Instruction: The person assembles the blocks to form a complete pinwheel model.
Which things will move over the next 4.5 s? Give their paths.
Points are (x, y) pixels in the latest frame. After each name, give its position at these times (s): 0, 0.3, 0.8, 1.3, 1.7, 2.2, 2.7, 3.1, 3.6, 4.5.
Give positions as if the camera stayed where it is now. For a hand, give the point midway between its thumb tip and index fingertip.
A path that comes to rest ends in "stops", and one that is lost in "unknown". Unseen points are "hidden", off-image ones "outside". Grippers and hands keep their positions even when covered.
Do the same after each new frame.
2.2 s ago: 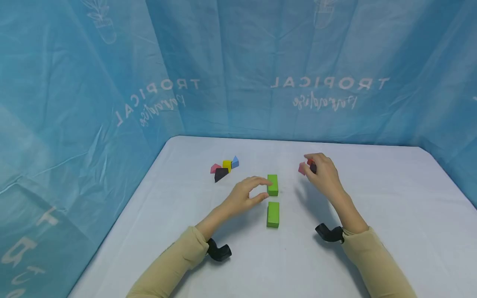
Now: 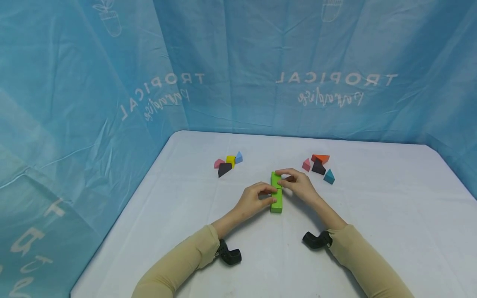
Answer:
teal triangular block: (329, 176) (329, 176) (329, 176) (329, 176) (329, 176) (329, 177) (329, 175) (329, 175) (332, 165) (295, 153)
right hand: (272, 176) (272, 176) (285, 165) (302, 163) (324, 154) (327, 171) (323, 175) (325, 175) (327, 165) (291, 154)

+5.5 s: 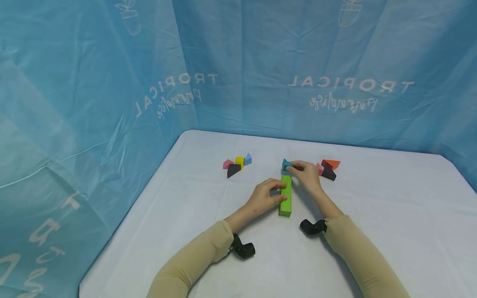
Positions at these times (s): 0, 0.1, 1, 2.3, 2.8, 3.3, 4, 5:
right hand: (282, 166) (282, 166) (282, 163) (279, 170) (313, 146) (335, 153) (331, 160) (335, 159)

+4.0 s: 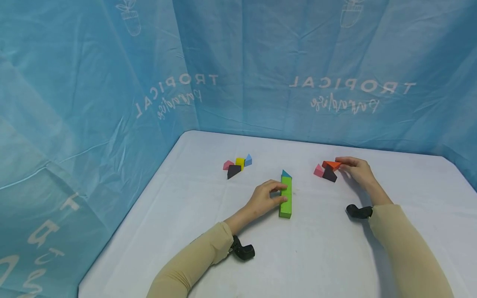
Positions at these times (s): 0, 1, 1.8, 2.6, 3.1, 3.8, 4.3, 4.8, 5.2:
orange triangular block: (332, 166) (334, 164) (333, 155) (310, 160) (297, 165) (294, 172) (293, 174) stops
right hand: (332, 161) (336, 160) (335, 152) (312, 158) (300, 163) (295, 170) (295, 170) (279, 164) (274, 169)

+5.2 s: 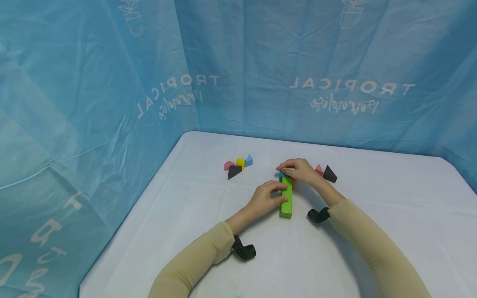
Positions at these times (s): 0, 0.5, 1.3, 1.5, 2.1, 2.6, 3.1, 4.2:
dark brown triangular block: (330, 175) (330, 175) (330, 175) (330, 175) (330, 175) (326, 175) hidden (339, 167)
right hand: (275, 169) (277, 169) (284, 170) (288, 162) (315, 155) (315, 160) (317, 159) (306, 167)

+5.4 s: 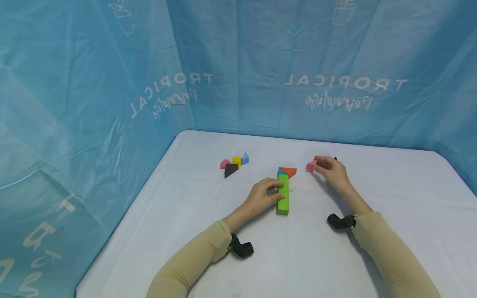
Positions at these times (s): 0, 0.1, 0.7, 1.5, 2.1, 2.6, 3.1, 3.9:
pink triangular block: (312, 166) (311, 162) (290, 158) (285, 163) stops
right hand: (308, 162) (307, 159) (286, 155) (280, 161) (279, 161) (279, 162) (309, 145) (327, 158)

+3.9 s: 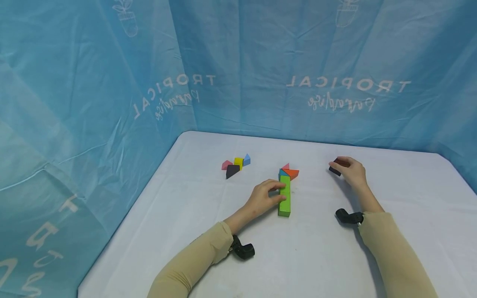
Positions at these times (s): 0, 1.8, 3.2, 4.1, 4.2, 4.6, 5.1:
dark brown triangular block: (335, 168) (332, 165) (330, 162) (303, 152) (300, 152) (289, 155) (285, 159)
right hand: (329, 159) (330, 160) (328, 158) (301, 148) (298, 148) (286, 151) (281, 155)

